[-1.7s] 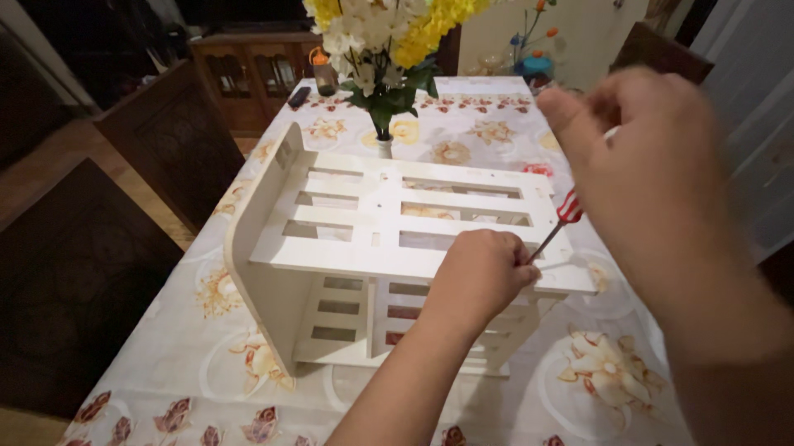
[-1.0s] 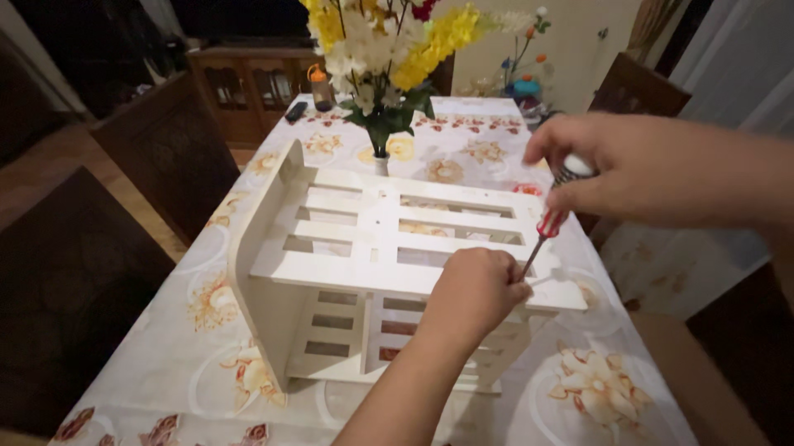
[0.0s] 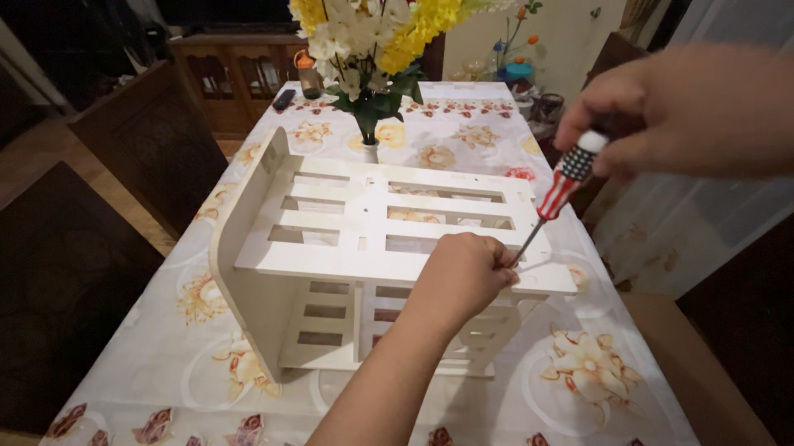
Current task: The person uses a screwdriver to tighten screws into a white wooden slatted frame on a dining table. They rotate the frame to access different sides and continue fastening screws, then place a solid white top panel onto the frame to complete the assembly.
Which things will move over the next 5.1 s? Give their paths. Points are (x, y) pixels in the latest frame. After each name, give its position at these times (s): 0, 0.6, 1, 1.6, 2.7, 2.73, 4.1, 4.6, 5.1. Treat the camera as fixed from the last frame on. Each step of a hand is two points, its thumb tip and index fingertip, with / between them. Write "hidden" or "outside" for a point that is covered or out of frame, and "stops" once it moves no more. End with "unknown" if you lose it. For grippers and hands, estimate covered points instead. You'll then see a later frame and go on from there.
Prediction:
right hand: (602, 170)/(582, 147) (555, 162)/(551, 134) (577, 160)/(621, 153) (594, 172)/(574, 145) (558, 137)/(626, 155) (557, 135)/(627, 158) (588, 166)/(571, 142) (549, 143)/(624, 173) (549, 151)/(614, 150)

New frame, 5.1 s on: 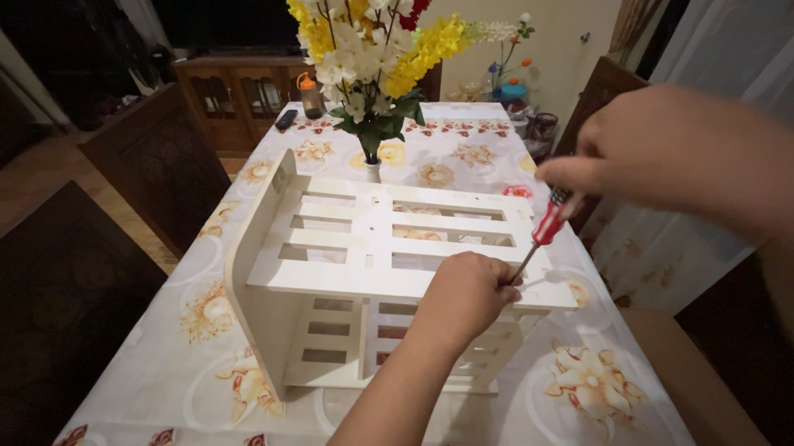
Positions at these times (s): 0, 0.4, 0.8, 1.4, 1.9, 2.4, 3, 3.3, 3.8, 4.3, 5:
left hand: (518, 295)/(511, 285) (518, 295)/(515, 283) (519, 296)/(515, 285) (522, 275)/(512, 282) (519, 280)/(507, 282) (518, 290)/(517, 279) stops
right hand: (552, 174)/(615, 172) (544, 233)/(529, 179) (591, 176)/(535, 166) (551, 187)/(549, 172) (566, 206)/(553, 173) (539, 158)/(628, 185) (590, 188)/(565, 167) (551, 155)/(620, 172) (574, 176)/(595, 174) (578, 197)/(555, 168) (548, 185)/(558, 148)

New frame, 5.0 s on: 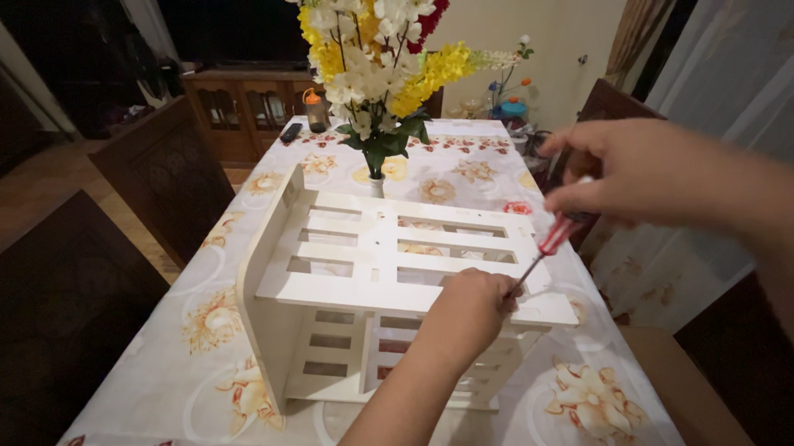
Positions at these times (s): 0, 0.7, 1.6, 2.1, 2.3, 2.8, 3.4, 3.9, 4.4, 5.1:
screwdriver with stars-and-stripes handle: (556, 235) (551, 227) (553, 228) (549, 224) (546, 227) (527, 223) (521, 161) (546, 192) (543, 192) (506, 158)
left hand: (514, 302)/(513, 295) (516, 302)/(517, 293) (516, 301)/(515, 294) (516, 300)/(517, 290) (516, 300)/(514, 292) (511, 301)/(507, 294) (494, 232)/(494, 232) (467, 212)/(470, 204) (468, 222)/(473, 220) (486, 216)/(488, 212)
right hand: (548, 203)/(558, 167) (556, 178)/(603, 185) (566, 210)/(562, 171) (549, 175)/(605, 196) (563, 208)/(544, 180) (519, 172)/(572, 188) (537, 113)/(546, 100) (567, 163)/(575, 160) (562, 171)/(580, 168) (495, 153)/(513, 130)

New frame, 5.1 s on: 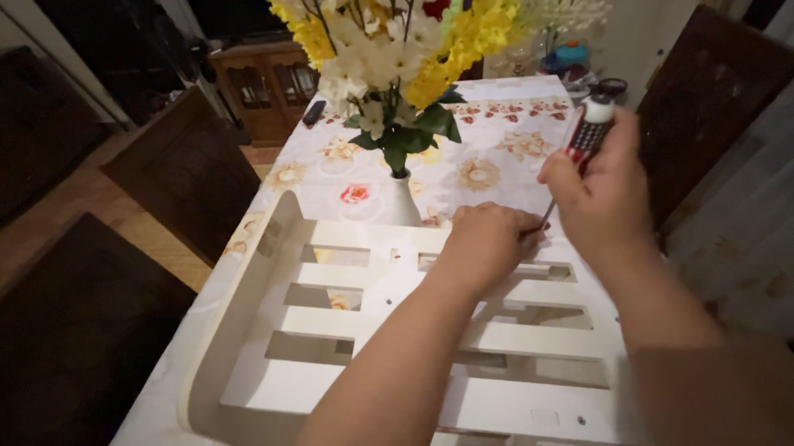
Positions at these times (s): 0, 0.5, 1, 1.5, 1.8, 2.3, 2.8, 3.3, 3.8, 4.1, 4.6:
screwdriver with stars-and-stripes handle: (572, 165) (570, 177) (565, 170) (569, 173) (569, 177) (552, 204) (571, 193) (582, 211) (574, 209) (569, 208) (555, 175)
left hand: (541, 238)/(542, 230) (544, 235)/(542, 233) (538, 236)/(537, 235) (543, 245)/(540, 236) (539, 241)/(538, 236) (542, 238)/(535, 236) (542, 240)/(535, 239) stops
right hand: (557, 157)/(584, 125) (620, 61)/(603, 117) (564, 99)/(612, 119) (592, 147)/(551, 157) (550, 126)/(610, 115) (569, 178)/(543, 172) (586, 151)/(594, 154) (551, 132)/(595, 75) (584, 180)/(549, 166) (563, 161)/(595, 177) (540, 174)/(526, 130)

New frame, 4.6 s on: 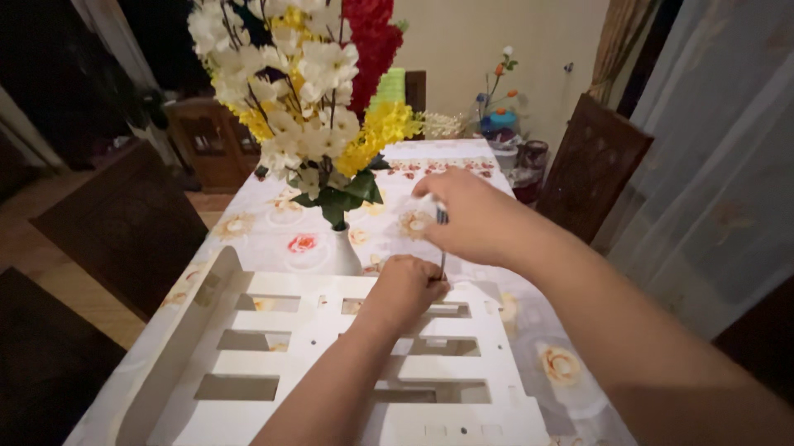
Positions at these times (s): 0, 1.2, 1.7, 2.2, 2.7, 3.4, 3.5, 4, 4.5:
screwdriver with stars-and-stripes handle: (442, 230) (455, 249) (456, 239) (453, 237) (454, 233) (461, 234) (468, 233) (460, 231) (460, 231)
right hand: (429, 230)/(418, 196) (463, 243)/(449, 229) (451, 213)/(460, 206) (467, 221)/(425, 212) (481, 213)/(433, 213) (448, 216)/(491, 206) (452, 202)/(510, 206) (479, 206)/(462, 186) (451, 188)/(511, 201)

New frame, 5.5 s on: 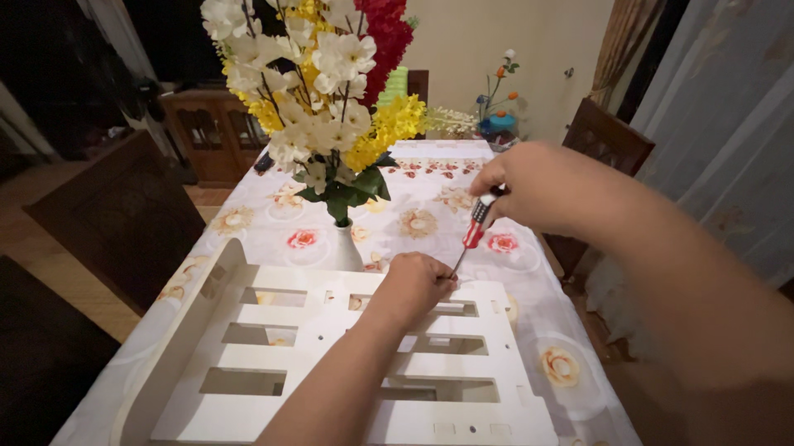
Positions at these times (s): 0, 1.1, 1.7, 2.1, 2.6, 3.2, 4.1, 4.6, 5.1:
right hand: (493, 216)/(477, 194) (474, 184)/(526, 201) (472, 201)/(520, 207) (464, 231)/(460, 187) (457, 203)/(503, 201) (457, 207)/(497, 199) (457, 201)/(506, 201) (472, 212)/(499, 193) (475, 216)/(475, 198)

